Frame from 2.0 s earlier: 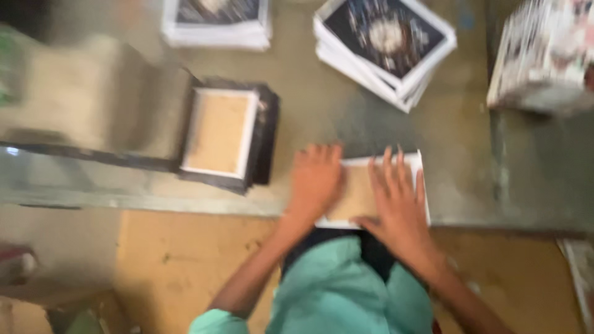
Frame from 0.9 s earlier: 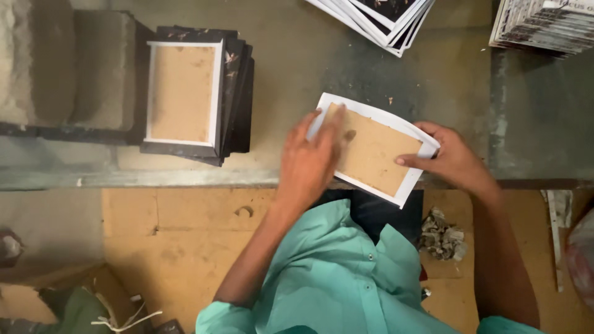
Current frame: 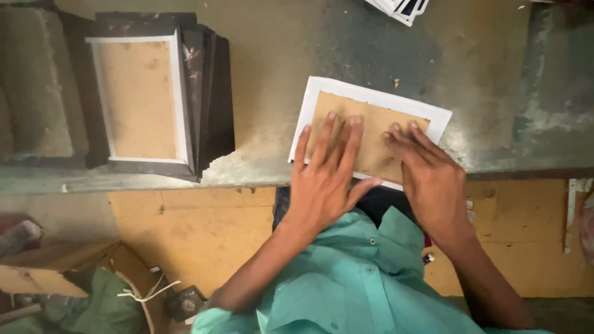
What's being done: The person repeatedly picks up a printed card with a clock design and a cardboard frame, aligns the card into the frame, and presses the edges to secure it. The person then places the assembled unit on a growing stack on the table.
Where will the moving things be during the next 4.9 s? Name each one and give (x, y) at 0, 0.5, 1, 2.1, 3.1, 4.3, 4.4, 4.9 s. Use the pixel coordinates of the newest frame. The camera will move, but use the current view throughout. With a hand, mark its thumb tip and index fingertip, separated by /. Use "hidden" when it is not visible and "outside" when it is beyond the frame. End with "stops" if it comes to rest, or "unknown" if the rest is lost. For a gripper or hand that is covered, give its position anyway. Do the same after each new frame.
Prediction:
cardboard panel with black clock-print paper: (368, 135) (371, 136) (368, 138) (371, 149) (366, 129) (353, 114) (348, 116) (355, 137)
left hand: (374, 179)/(352, 122) (374, 176)/(352, 122) (374, 179)/(348, 125) (364, 130)/(375, 79) (334, 119)/(345, 88) (364, 137)/(338, 75) (329, 140)/(299, 83) (336, 107)/(322, 88)
right hand: (403, 159)/(389, 140) (399, 159)/(390, 139) (398, 159)/(390, 141) (405, 111)/(414, 94) (396, 99)/(385, 82) (358, 133)/(405, 66) (355, 134)/(412, 64) (337, 177)/(389, 108)

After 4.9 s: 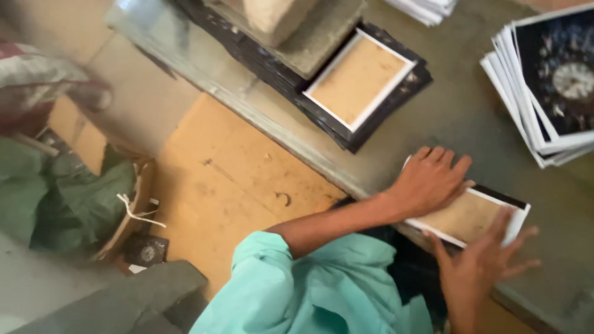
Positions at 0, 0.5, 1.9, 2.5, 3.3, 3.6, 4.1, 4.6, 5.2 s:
cardboard panel with black clock-print paper: (464, 212) (463, 213) (455, 214) (445, 222) (449, 226) (450, 225) (459, 215) (538, 193) (472, 204)
left hand: (464, 181)/(460, 163) (453, 173)/(459, 182) (467, 167)/(472, 167) (450, 203)/(471, 183) (518, 161)/(557, 145) (574, 201)/outside (526, 184)/(497, 173) (457, 214)/(471, 196) (464, 169)/(473, 171)
right hand: (424, 231)/(509, 208) (506, 219)/(513, 205) (502, 196)/(504, 188) (456, 218)/(492, 180) (455, 219)/(551, 204) (457, 212)/(584, 218) (448, 236)/(555, 216) (570, 238)/(579, 214) (525, 205)/(510, 194)

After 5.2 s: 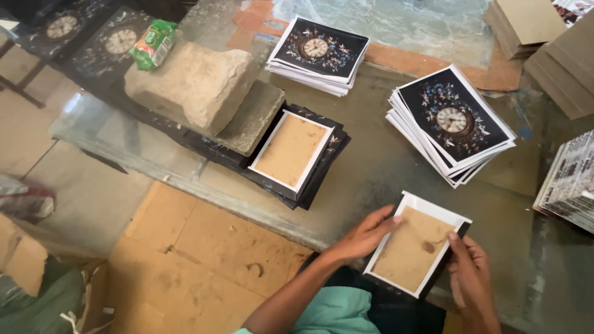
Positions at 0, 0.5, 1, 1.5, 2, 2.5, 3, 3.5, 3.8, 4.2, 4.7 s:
cardboard panel with black clock-print paper: (415, 247) (407, 251) (403, 253) (393, 256) (390, 266) (390, 270) (388, 261) (387, 259) (384, 266) (384, 259) (404, 174)
left hand: (397, 219)/(406, 218) (394, 202)/(398, 221) (400, 212)/(406, 219) (397, 217)/(400, 212) (393, 249)/(407, 220) (392, 249)/(405, 229) (401, 212)/(402, 206) (426, 207)/(458, 195) (449, 192)/(467, 172) (459, 211)/(460, 196) (376, 215)/(386, 202)
right hand: (455, 238)/(443, 231) (458, 231)/(452, 231) (445, 236)/(441, 230) (435, 249)/(436, 229) (428, 248)/(431, 231) (404, 264)/(414, 224) (404, 254)/(407, 232) (398, 259)/(434, 230) (394, 264)/(476, 243) (391, 270)/(474, 245) (446, 265)/(499, 256)

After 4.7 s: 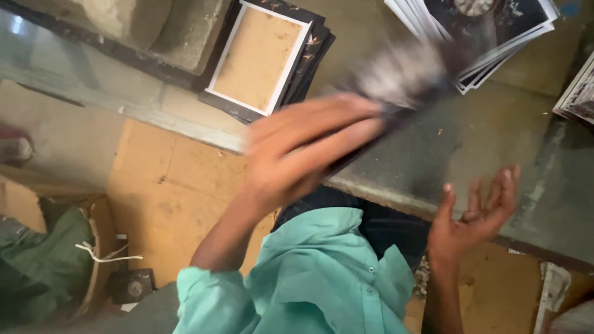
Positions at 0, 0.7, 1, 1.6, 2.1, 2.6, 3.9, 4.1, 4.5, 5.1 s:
cardboard panel with black clock-print paper: (390, 88) (260, 63) stops
cardboard panel with black clock-print paper: (478, 9) (478, 9) outside (549, 134) (392, 216) (397, 175) (400, 160) (398, 175) (402, 170) (398, 174)
left hand: (349, 146)/(360, 130) (462, 65)/(507, 28) (459, 68)/(471, 56) (593, 54)/(585, 34) (377, 199)/(417, 184) (376, 158)/(397, 134) (389, 214)/(397, 165) (384, 179)/(385, 150) (368, 173)/(370, 150) (417, 137)/(389, 137)
right hand: (437, 187)/(498, 175) (440, 177)/(476, 163) (440, 178)/(472, 165) (480, 200)/(536, 169) (434, 220)/(431, 189) (425, 165)/(429, 142) (387, 186)/(448, 148) (386, 191)/(437, 153) (381, 191)/(426, 161) (368, 194)/(457, 179)

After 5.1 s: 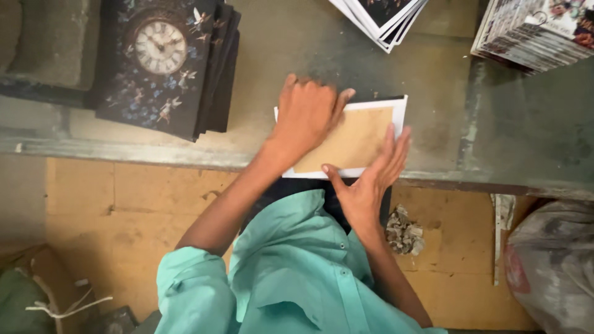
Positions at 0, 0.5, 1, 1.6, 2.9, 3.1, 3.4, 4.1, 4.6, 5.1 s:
cardboard panel with black clock-print paper: (343, 137) (389, 122) (361, 146) (361, 143) (353, 141) (352, 140) (351, 141) (375, 138) (365, 140) (355, 141)
left hand: (352, 97)/(328, 103) (343, 143)/(341, 122) (337, 139)/(367, 117) (334, 143)/(349, 117) (386, 165)/(372, 113) (323, 158)/(300, 109) (325, 137)/(318, 101) (339, 101)/(350, 109) (334, 85)/(348, 102) (336, 83)/(348, 96)
right hand: (322, 164)/(398, 128) (391, 164)/(393, 147) (393, 146)/(397, 124) (381, 138)/(379, 120) (368, 158)/(406, 112) (365, 161)/(410, 117) (326, 178)/(374, 124) (394, 137)/(389, 125) (418, 96)/(404, 110) (398, 104)/(395, 103)

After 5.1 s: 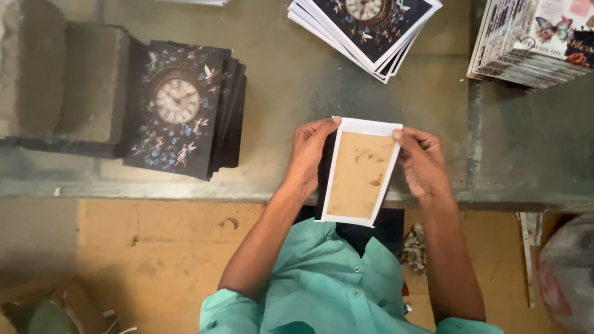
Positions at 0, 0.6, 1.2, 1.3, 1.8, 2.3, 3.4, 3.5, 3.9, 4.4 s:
cardboard panel with black clock-print paper: (359, 172) (340, 176) (348, 181) (346, 181) (341, 176) (343, 177) (340, 181) (348, 169) (374, 149) (374, 134)
left hand: (336, 120)/(348, 131) (331, 126)/(337, 113) (341, 159)/(350, 140) (342, 155)/(348, 142) (364, 91)/(373, 68) (397, 102)/(417, 77) (365, 121)/(345, 113) (366, 139)/(345, 135) (372, 113)/(354, 102) (347, 109)/(338, 104)
right hand: (398, 133)/(396, 133) (379, 137)/(378, 125) (356, 170)/(353, 127) (355, 168)/(353, 131) (353, 163)/(351, 144) (350, 161)/(422, 120) (333, 207)/(391, 149) (343, 195)/(410, 138) (351, 186)/(421, 129) (373, 185)/(469, 150)

